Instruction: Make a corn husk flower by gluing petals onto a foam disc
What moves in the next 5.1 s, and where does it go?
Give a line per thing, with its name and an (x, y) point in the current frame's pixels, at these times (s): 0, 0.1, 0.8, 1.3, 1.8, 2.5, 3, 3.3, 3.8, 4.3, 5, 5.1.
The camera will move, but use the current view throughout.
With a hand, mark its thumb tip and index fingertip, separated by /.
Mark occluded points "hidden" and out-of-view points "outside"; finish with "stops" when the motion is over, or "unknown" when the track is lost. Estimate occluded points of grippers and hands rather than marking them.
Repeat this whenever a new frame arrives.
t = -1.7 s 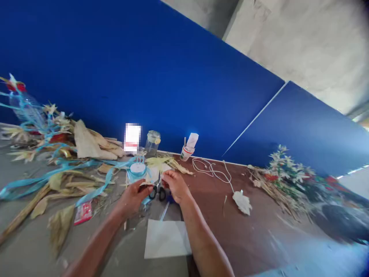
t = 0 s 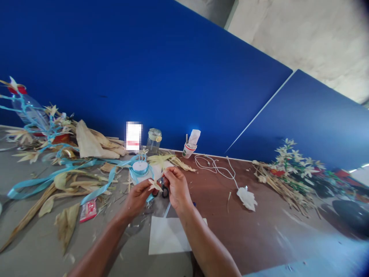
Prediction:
small corn husk flower: (155, 185) (155, 185) (153, 182) (153, 183) (153, 182) (152, 183) (152, 183) (151, 182) (150, 180) (150, 179) (153, 177) (153, 177)
left hand: (155, 185)/(159, 191) (155, 184)/(157, 191) (152, 183)/(156, 183) (151, 184)/(154, 184) (151, 184)/(154, 183) (152, 185)/(154, 188) (153, 185)/(156, 189) (154, 184)/(156, 190) (152, 182)/(154, 187) (152, 182)/(154, 185) (152, 181)/(155, 178) (151, 180)/(154, 178)
right hand: (165, 171)/(166, 173) (165, 172)/(165, 173) (163, 173)/(163, 175) (162, 173)/(161, 176) (160, 176)/(159, 178) (159, 180)/(156, 181) (158, 179)/(157, 181) (160, 179)/(160, 174) (155, 180)/(153, 180) unknown

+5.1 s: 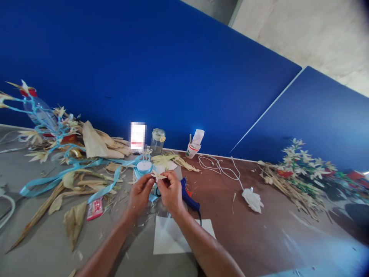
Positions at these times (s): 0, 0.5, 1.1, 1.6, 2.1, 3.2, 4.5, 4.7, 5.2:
small corn husk flower: (157, 177) (156, 177) (155, 179) (155, 182) (161, 186) (145, 176) (138, 175) stops
blue hot glue gun: (187, 195) (187, 195) (187, 195) (187, 195) (187, 195) (187, 195) (180, 191) (184, 182) (165, 191)
left hand: (156, 180)/(158, 178) (156, 179)/(154, 179) (156, 180)/(153, 178) (156, 181)/(155, 179) (161, 186)/(161, 187) (149, 178)/(147, 180) (143, 176)/(142, 175) stops
right hand: (159, 180)/(158, 178) (157, 180)/(156, 180) (157, 180)/(157, 181) (169, 172)/(166, 170) (162, 178)/(163, 183) (161, 177)/(160, 176) (186, 198)/(183, 188) (186, 192)/(183, 185) (164, 202)/(162, 194)

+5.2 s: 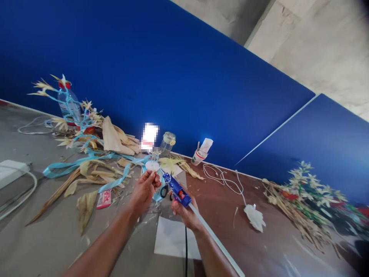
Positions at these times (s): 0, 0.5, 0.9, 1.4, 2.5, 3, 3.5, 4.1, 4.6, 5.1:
small corn husk flower: (152, 171) (154, 172) (154, 172) (154, 172) (155, 171) (156, 171) (154, 171) (160, 176) stops
blue hot glue gun: (177, 190) (177, 190) (177, 190) (178, 190) (181, 189) (184, 188) (185, 185) (198, 192) stops
left hand: (158, 172)/(154, 175) (159, 174)/(157, 175) (159, 174)/(157, 173) (160, 173)/(157, 172) (160, 174)/(157, 173) (160, 174)/(156, 174) (159, 174)/(156, 175) (162, 179)/(160, 177) stops

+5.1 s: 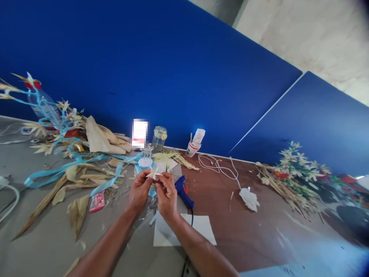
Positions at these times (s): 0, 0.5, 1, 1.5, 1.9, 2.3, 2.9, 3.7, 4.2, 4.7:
small corn husk flower: (153, 175) (158, 176) (162, 179) (161, 182) (160, 181) (160, 178) (157, 178) (152, 173) (152, 172) (132, 162)
left hand: (155, 175)/(153, 174) (159, 178)/(158, 176) (163, 180)/(164, 179) (162, 182)/(163, 183) (162, 182)/(162, 182) (160, 179)/(159, 179) (159, 179)/(159, 179) (152, 173)/(154, 178) (153, 172)/(154, 177) (139, 165)/(138, 166)
right hand: (157, 184)/(153, 178) (168, 172)/(164, 172) (166, 173)/(167, 177) (165, 173)/(167, 178) (170, 170)/(170, 176) (174, 168)/(169, 176) (171, 170)/(166, 178) (166, 173)/(162, 178) (163, 175)/(161, 172) (166, 166)/(169, 173)

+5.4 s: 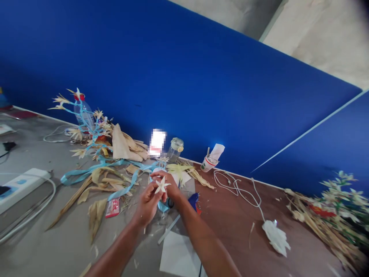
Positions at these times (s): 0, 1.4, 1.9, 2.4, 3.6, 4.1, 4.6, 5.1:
small corn husk flower: (162, 186) (164, 183) (155, 178) (147, 171) (183, 186) (185, 188) (183, 190) (177, 190)
left hand: (163, 188)/(163, 192) (166, 185)/(166, 186) (159, 181)/(158, 182) (150, 177)/(150, 176) (169, 190)/(165, 177) (176, 197)/(174, 199) (175, 200)/(175, 199) (174, 196)/(173, 198)
right hand: (155, 177)/(152, 178) (173, 184)/(171, 181) (179, 176)/(176, 175) (175, 177)/(173, 176) (180, 186)/(179, 188) (183, 190)/(181, 192) (181, 190)/(181, 193) (179, 193)/(176, 194)

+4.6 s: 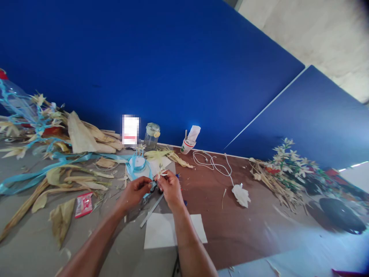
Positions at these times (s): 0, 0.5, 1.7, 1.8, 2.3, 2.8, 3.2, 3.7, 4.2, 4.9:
small corn husk flower: (160, 175) (154, 176) (150, 179) (150, 179) (150, 179) (144, 178) stops
blue hot glue gun: (179, 187) (179, 187) (179, 187) (179, 187) (179, 187) (179, 187) (172, 191) (173, 191) (169, 197) (167, 199)
left hand: (153, 186)/(154, 185) (152, 183)/(151, 185) (152, 183)/(151, 182) (152, 183)/(152, 181) (153, 182)/(151, 184) (149, 181)/(147, 185) stops
right hand: (158, 176)/(158, 178) (156, 178)/(153, 180) (151, 182)/(155, 171) (150, 182)/(155, 171) (150, 183)/(155, 171) (176, 193)/(176, 183) (176, 199)/(176, 186) (173, 196)/(169, 191) (166, 202)/(167, 200) (163, 204)/(167, 202)

